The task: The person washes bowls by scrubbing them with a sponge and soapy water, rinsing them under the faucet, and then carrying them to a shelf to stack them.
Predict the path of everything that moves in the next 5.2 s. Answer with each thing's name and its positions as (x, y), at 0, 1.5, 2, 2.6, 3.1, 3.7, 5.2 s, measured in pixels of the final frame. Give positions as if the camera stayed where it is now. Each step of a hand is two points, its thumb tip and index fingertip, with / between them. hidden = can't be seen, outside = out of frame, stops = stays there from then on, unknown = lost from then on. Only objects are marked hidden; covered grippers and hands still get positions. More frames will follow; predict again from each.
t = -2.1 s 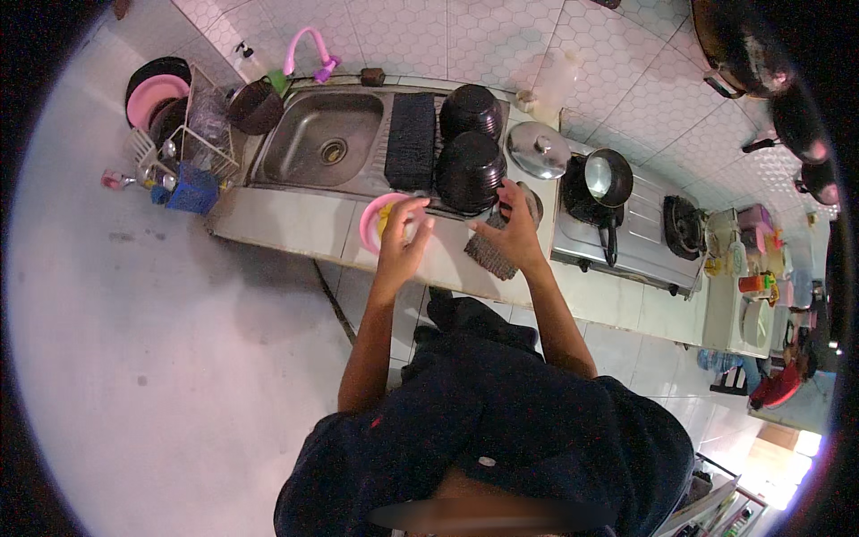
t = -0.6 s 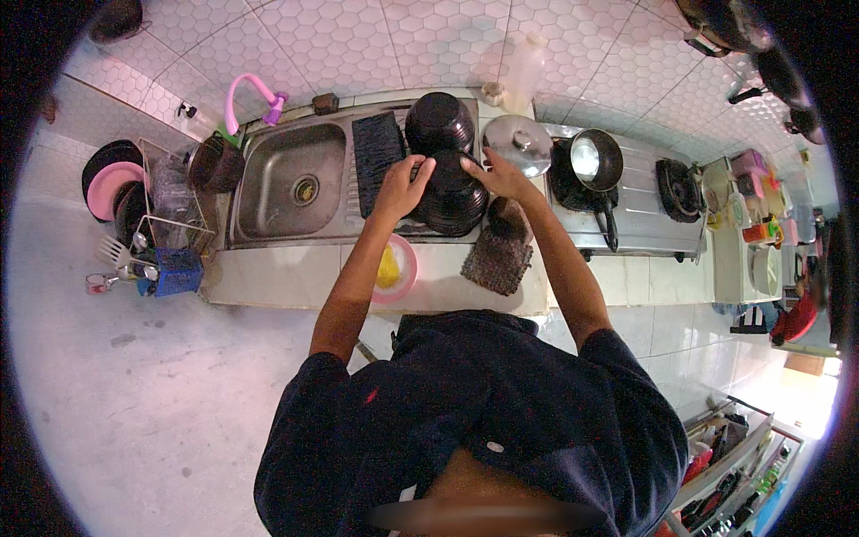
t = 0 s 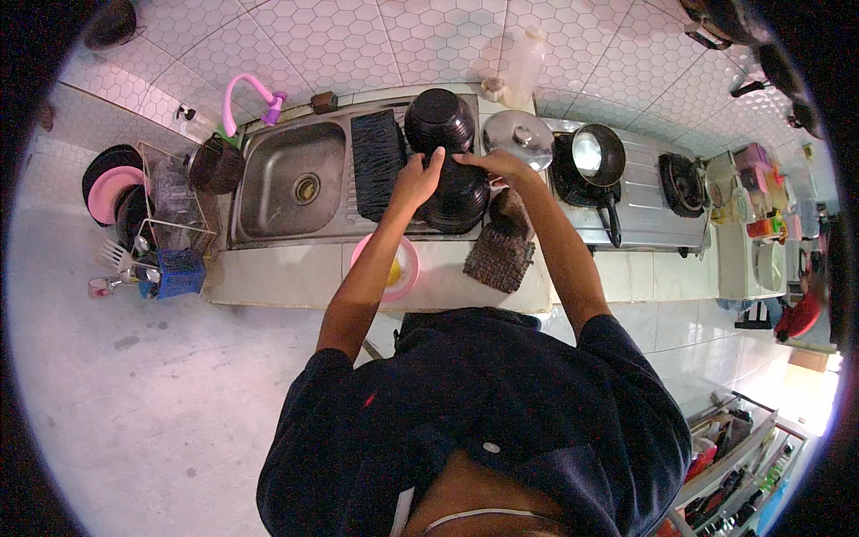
black bowl with red interior: (454, 189) (459, 180) (462, 185) (445, 158) (302, 260) (296, 278) (304, 264)
yellow sponge: (395, 271) (395, 271) (395, 271) (395, 271) (372, 269) hidden (367, 252)
left hand: (442, 149)/(421, 157) (458, 164)/(427, 162) (460, 162)/(439, 165) (394, 131)/(404, 135) (260, 271)/(271, 265) (261, 280)/(274, 279) (270, 271)/(284, 271)
right hand: (459, 160)/(478, 174) (480, 147)/(482, 165) (477, 146)/(481, 162) (477, 101)/(465, 117) (380, 257)/(378, 243) (396, 241)/(399, 236) (374, 233)/(379, 221)

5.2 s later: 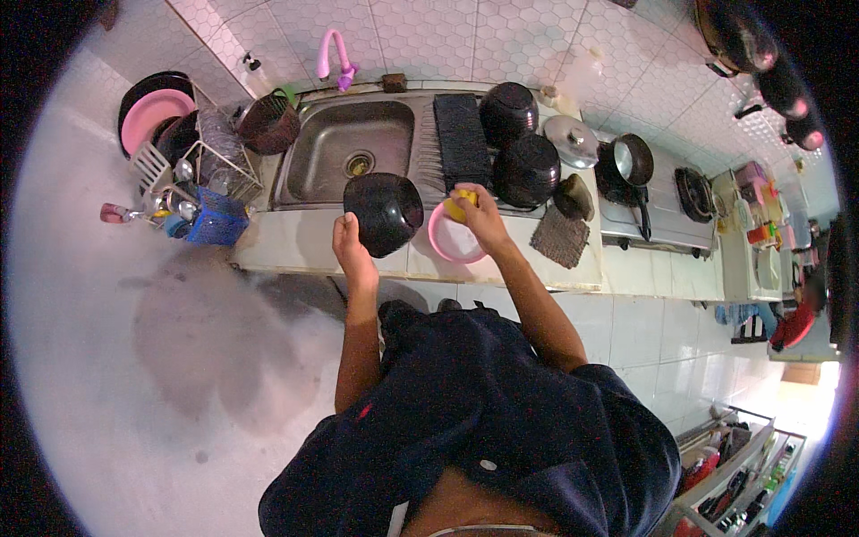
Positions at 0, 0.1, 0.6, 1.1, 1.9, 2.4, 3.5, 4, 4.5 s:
black bowl with red interior: (384, 213) (378, 207) (351, 199) (337, 172) (339, 153) (328, 153) (342, 149) (330, 142) (351, 156)
yellow sponge: (458, 205) (436, 188) (327, 184) (286, 138) (303, 107) (276, 119) (321, 103) (336, 100) (321, 102)
left hand: (346, 214)/(359, 218) (346, 206)/(357, 204) (325, 176)/(342, 180) (305, 145)/(317, 160) (305, 133)/(320, 144) (301, 130)/(316, 137) (307, 134)/(321, 142) (287, 128)/(297, 140) (331, 115)/(332, 132)
right hand: (457, 194)/(458, 187) (433, 186)/(434, 171) (335, 185)/(336, 155) (308, 132)/(306, 123) (314, 118)/(332, 114) (312, 123)/(309, 108) (337, 117)/(347, 105) (350, 105)/(357, 109) (341, 104)/(350, 102)

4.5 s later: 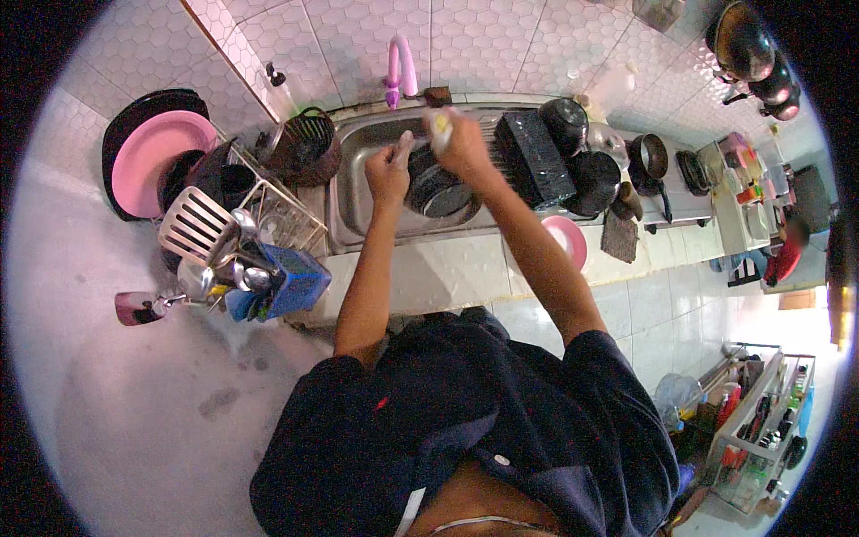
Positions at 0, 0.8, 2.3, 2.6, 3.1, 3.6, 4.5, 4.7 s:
black bowl with red interior: (438, 184) (420, 170) (442, 148) (430, 150) (423, 164) (455, 185) (466, 191) (441, 182)
yellow sponge: (440, 128) (433, 141) (416, 168) (419, 172) (485, 164) (472, 173) (464, 223) (462, 181)
left hand: (407, 139)/(404, 157) (372, 150)/(384, 149) (380, 162)/(395, 150) (389, 160)/(405, 138) (384, 166)/(399, 147) (400, 169)/(425, 173) (426, 203)/(442, 194) (417, 203)/(416, 188)
right hand: (427, 127)/(432, 123) (413, 137)/(416, 127) (414, 183)/(405, 168) (418, 181)/(404, 160) (462, 154)/(460, 140) (447, 175)/(448, 165) (457, 230)/(449, 208) (451, 203)/(442, 176)

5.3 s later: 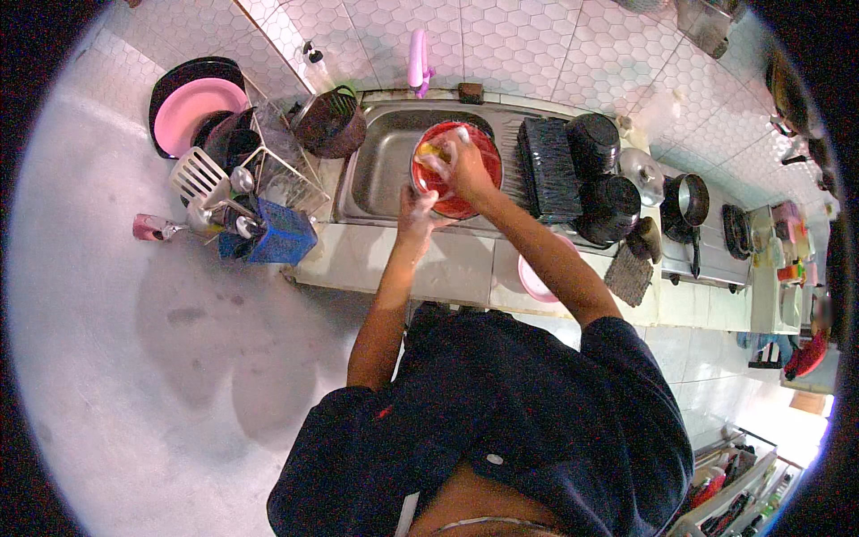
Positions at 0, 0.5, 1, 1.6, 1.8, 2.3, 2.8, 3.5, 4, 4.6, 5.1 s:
black bowl with red interior: (455, 169) (447, 165) (439, 168) (441, 162) (428, 162) (465, 194) (428, 180) (393, 179) (419, 158) (414, 121) (405, 134)
yellow sponge: (432, 154) (423, 179) (450, 162) (432, 193) (466, 173) (548, 257) (534, 252) stops
left hand: (419, 185)/(423, 171) (408, 181)/(417, 169) (404, 173)/(414, 165) (403, 176)/(420, 165) (396, 179)/(414, 169) (435, 211)/(443, 205) (397, 200)/(404, 194) (372, 198)/(373, 195) (394, 164)/(398, 166) (418, 137)/(419, 134) (386, 130)/(385, 124)
right hand: (427, 164)/(431, 150) (418, 187)/(416, 171) (436, 177)/(434, 164) (436, 196)/(431, 186) (465, 186)/(461, 168) (538, 259)/(543, 248) (483, 180)/(486, 179) (419, 96)/(421, 98) (404, 119)/(419, 98) (431, 167)/(424, 157) (417, 176)/(409, 162)

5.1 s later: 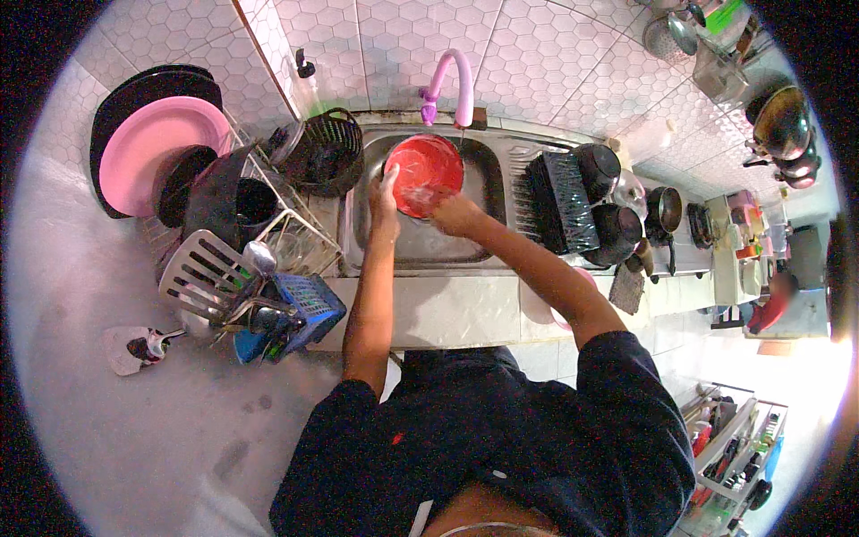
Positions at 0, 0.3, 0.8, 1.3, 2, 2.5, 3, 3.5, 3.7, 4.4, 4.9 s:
black bowl with red interior: (424, 173) (412, 161) (447, 176) (438, 157) (427, 170) (426, 167) (417, 160) (425, 165) (410, 176) (415, 176) (427, 169)
left hand: (407, 170)/(394, 158) (409, 170)/(392, 156) (406, 162)/(404, 163) (421, 166)/(410, 158) (408, 169)/(381, 162) (431, 162)/(397, 159) (419, 179)/(389, 172) (415, 171)/(390, 164) (397, 172)/(370, 167) (393, 175)/(378, 167) (416, 174)/(396, 162)
right hand: (428, 215)/(416, 200) (424, 215)/(414, 200) (442, 203)/(425, 187) (446, 198)/(434, 186) (431, 206)/(414, 193) (447, 201)/(433, 190) (430, 208)/(412, 194) (433, 209)/(416, 199) (423, 207)/(407, 193) (428, 210)/(412, 196) (435, 200)/(419, 185)

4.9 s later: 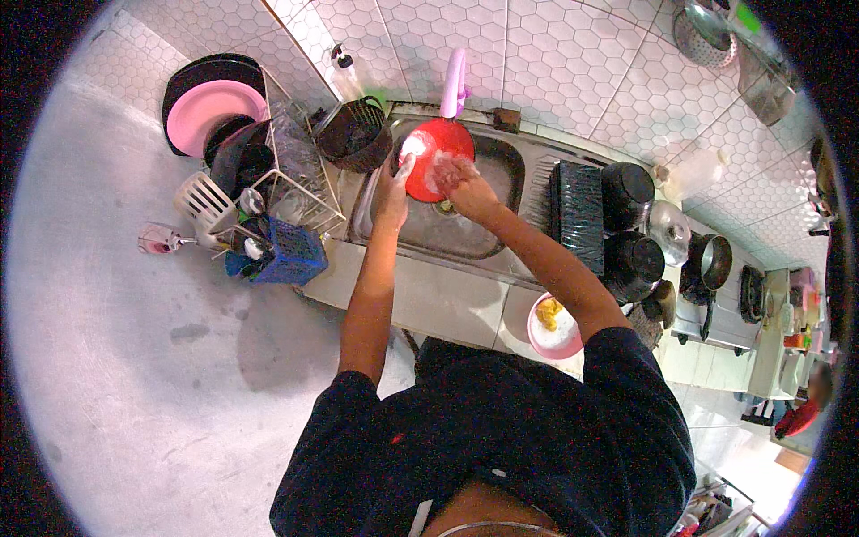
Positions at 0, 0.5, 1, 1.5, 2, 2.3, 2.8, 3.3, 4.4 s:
black bowl with red interior: (435, 158) (448, 148) (434, 146) (450, 147) (416, 145) (434, 146) (436, 151) (437, 158) (435, 151)
left hand: (418, 161)/(411, 149) (429, 164)/(412, 151) (428, 153)/(400, 151) (437, 156)/(410, 151) (398, 141)/(381, 142) (424, 151)/(397, 139) (427, 155)/(396, 143) (424, 152)/(401, 147) (403, 144)/(401, 146)
right hand: (445, 191)/(430, 173) (446, 198)/(436, 180) (442, 131)/(441, 138) (439, 141)/(452, 151) (426, 195)/(416, 172) (434, 195)/(420, 178) (443, 196)/(431, 184) (444, 196)/(426, 179) (467, 154)/(481, 136)

